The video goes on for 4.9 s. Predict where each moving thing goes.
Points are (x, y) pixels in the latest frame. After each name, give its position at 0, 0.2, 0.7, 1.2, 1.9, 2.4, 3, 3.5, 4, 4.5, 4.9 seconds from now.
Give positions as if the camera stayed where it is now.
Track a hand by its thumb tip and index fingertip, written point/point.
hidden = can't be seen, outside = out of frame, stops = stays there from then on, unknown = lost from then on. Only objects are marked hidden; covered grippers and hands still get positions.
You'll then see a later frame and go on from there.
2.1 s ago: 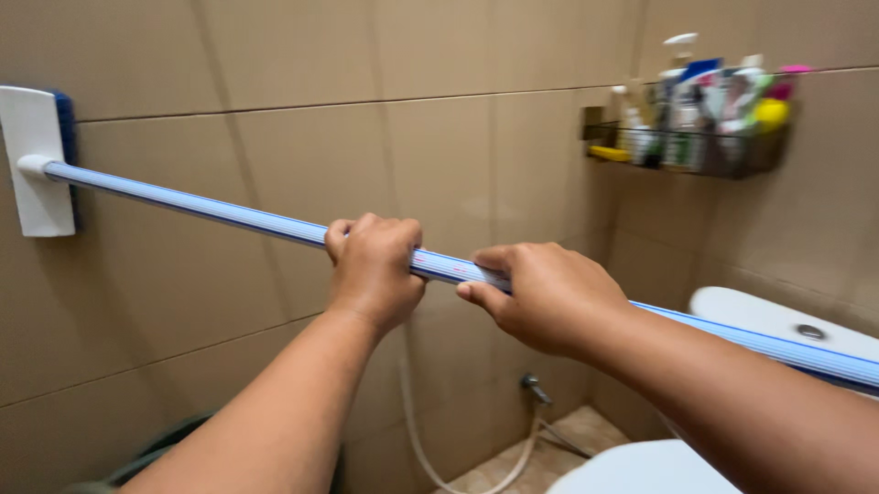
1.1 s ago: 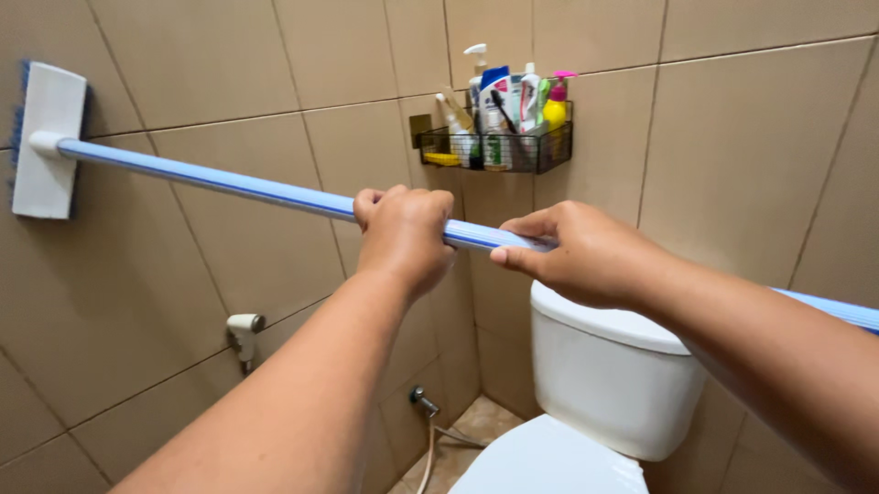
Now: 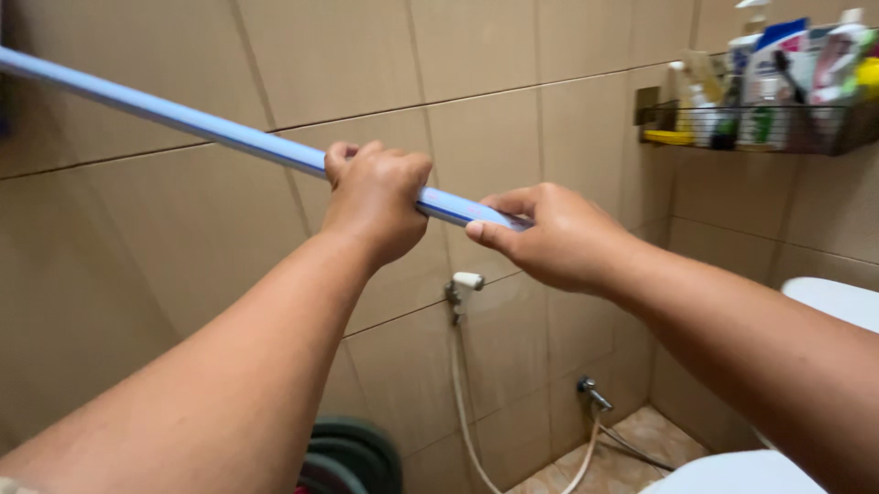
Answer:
long-handled blue and white scrub brush: (316, 162) (397, 131) (641, 190) (677, 294) (720, 162) (694, 262) (707, 346) (725, 220) (715, 230) (707, 325) (705, 390)
left hand: (410, 203)/(417, 198) (481, 185)/(488, 187) (701, 280)/(702, 274) (744, 376)/(745, 374) (739, 244)/(752, 242) (727, 347)/(741, 347) (767, 443)/(780, 448) (765, 306)/(771, 303) (741, 313)/(747, 313) (755, 415)/(773, 419) (774, 488)/(787, 491)
right hand: (460, 229)/(476, 219) (541, 220)/(544, 225) (758, 301)/(765, 349) (804, 407)/(830, 463) (792, 242)/(811, 308) (781, 346)/(814, 423) (824, 457)/outside (812, 305)/(852, 375) (789, 310)/(835, 385) (802, 423)/outside outside

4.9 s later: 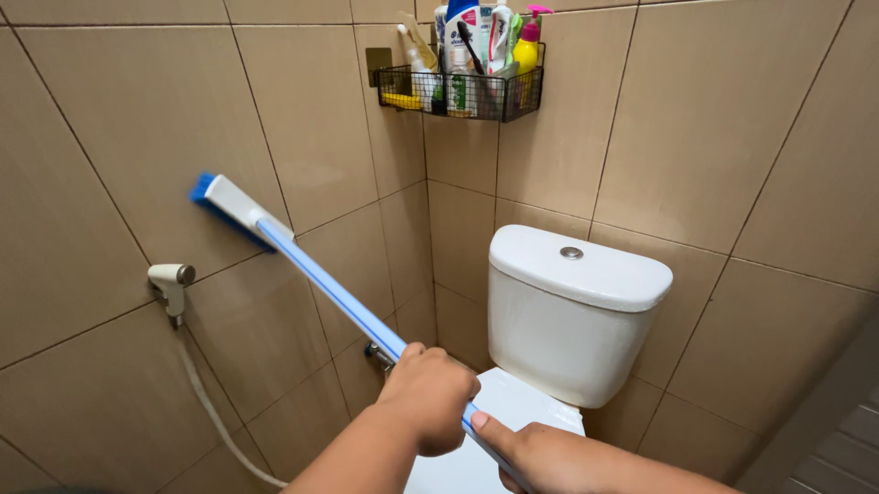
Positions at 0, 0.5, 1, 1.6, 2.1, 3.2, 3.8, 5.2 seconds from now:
long-handled blue and white scrub brush: (393, 346) (403, 342) (400, 271) (383, 302) (371, 339) (148, 174) (283, 118) (361, 329)
left hand: (442, 419)/(455, 417) (442, 411)/(452, 411) (410, 341)/(429, 343) (395, 374)/(404, 382) (432, 404)/(441, 411) (257, 238)/(260, 228) (334, 207)/(340, 199) (424, 375)/(434, 380)
right hand: (477, 413)/(546, 474) (485, 413)/(530, 483) (443, 331)/(442, 392) (434, 371)/(449, 439) (454, 420)/(511, 483) (273, 283)/(324, 304) (347, 236)/(375, 278) (455, 412)/(496, 443)

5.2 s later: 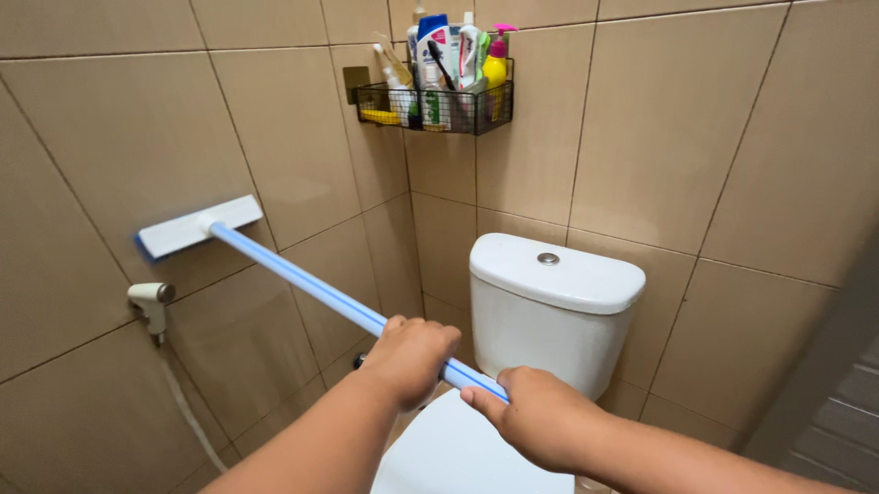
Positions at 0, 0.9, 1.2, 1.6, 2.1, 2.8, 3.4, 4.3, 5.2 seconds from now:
long-handled blue and white scrub brush: (374, 322) (388, 236) (388, 225) (389, 240) (408, 324) outside outside outside hidden
left hand: (434, 364)/(444, 368) (422, 304)/(434, 308) (415, 294)/(432, 295) (422, 309)/(435, 311) (455, 380)/(471, 382) outside/(499, 484) outside outside outside
right hand: (466, 393)/(505, 421) (444, 309)/(463, 369) (431, 296)/(448, 354) (438, 313)/(452, 375) (476, 397)/(515, 446) (613, 446)/(606, 394) outside outside unknown

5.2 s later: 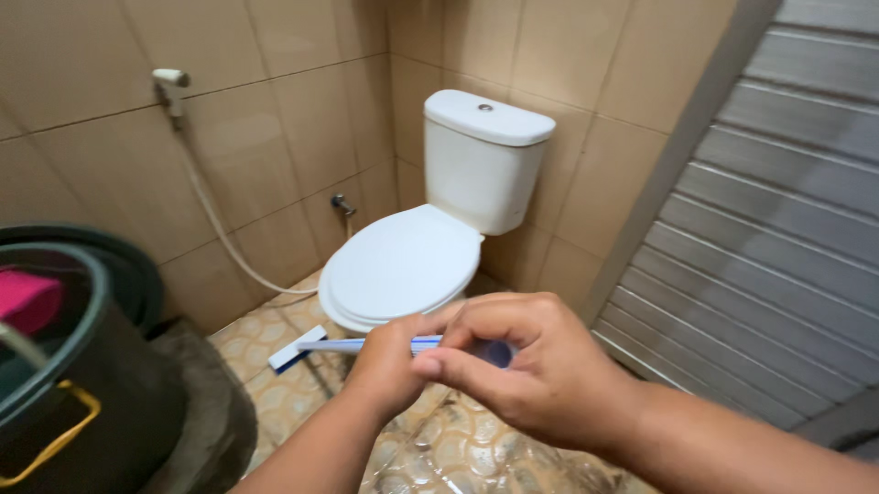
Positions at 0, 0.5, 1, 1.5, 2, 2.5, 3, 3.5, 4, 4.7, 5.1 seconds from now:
long-handled blue and white scrub brush: (360, 346) (240, 321) (227, 313) (291, 329) (376, 382) (365, 390) (382, 377) (401, 388) (342, 361) (277, 329) (302, 326)
left hand: (440, 351)/(431, 342) (317, 337)/(322, 345) (294, 356)/(294, 360) (343, 363)/(348, 363) (435, 412)/(432, 405) (419, 419)/(415, 401) (417, 404)/(411, 368) (455, 411)/(445, 377) (398, 391)/(395, 359) (333, 376)/(333, 350) (358, 370)/(353, 348)
right hand: (427, 375)/(441, 371) (218, 408)/(270, 380) (256, 379)/(242, 344) (381, 401)/(345, 365) (519, 476)/(456, 425) (512, 450)/(448, 416) (517, 437)/(462, 414) (567, 429)/(499, 416) (495, 406)/(425, 397) (370, 408)/(323, 361) (405, 388)/(351, 353)

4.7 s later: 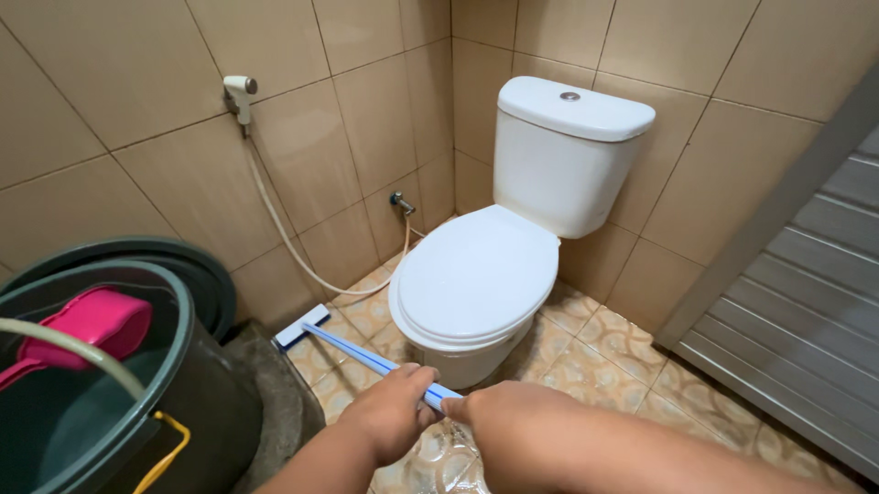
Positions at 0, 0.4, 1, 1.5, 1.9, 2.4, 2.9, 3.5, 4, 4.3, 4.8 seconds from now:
long-handled blue and white scrub brush: (386, 366) (412, 363) (587, 360) (615, 406) (633, 448) (705, 451) (682, 416) outside outside outside (705, 339)
left hand: (441, 413)/(435, 381) (469, 407)/(459, 381) (624, 341)/(614, 334) (644, 382)/(639, 372) (680, 434)/(666, 424) (750, 390)/(720, 403) (680, 369)/(666, 375) (556, 480)/(555, 493) (528, 480)/outside (576, 460)/(562, 460) (686, 302)/(673, 298)
right hand: (518, 474)/(445, 407) (551, 448)/(474, 398) outside/(755, 287) outside/(774, 352) outside/(776, 424) outside/(827, 360) outside/(773, 336) (766, 443)/(651, 483) (659, 490)/(649, 453) (744, 401)/(655, 434) outside/(769, 235)

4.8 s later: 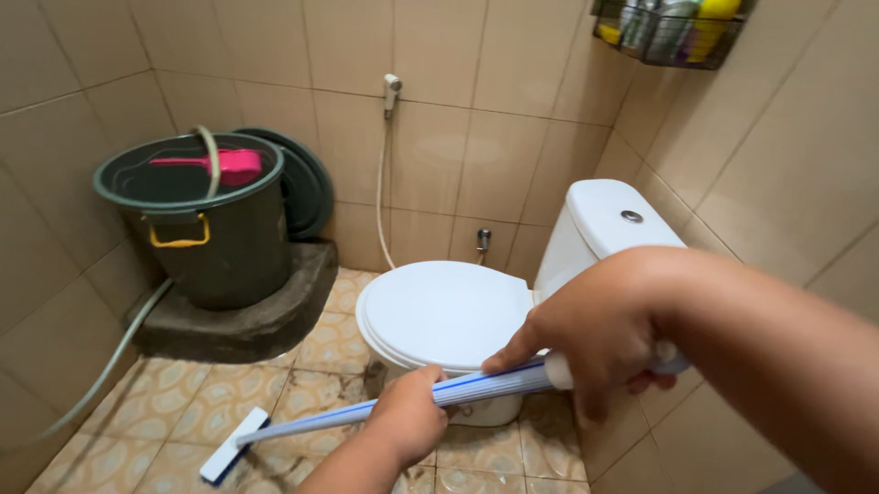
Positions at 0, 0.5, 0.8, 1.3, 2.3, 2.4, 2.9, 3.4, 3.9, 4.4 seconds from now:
long-handled blue and white scrub brush: (363, 410) (301, 428) (267, 417) (151, 407) (392, 462) (418, 466) outside outside (379, 435) (265, 484)
left hand: (450, 413)/(447, 402) (382, 433)/(368, 404) (366, 432)/(343, 384) (248, 432)/(238, 404) (494, 456)/(463, 419) (515, 451)/(489, 419) outside outside (444, 451)/(435, 435) (353, 484)/(341, 473)
right hand: (603, 423)/(489, 377) (503, 461)/(383, 409) (462, 430)/(379, 378) (309, 452)/(241, 402) (647, 469)/(539, 412) (690, 451)/(583, 396) outside outside outside/(480, 436) outside/(347, 476)

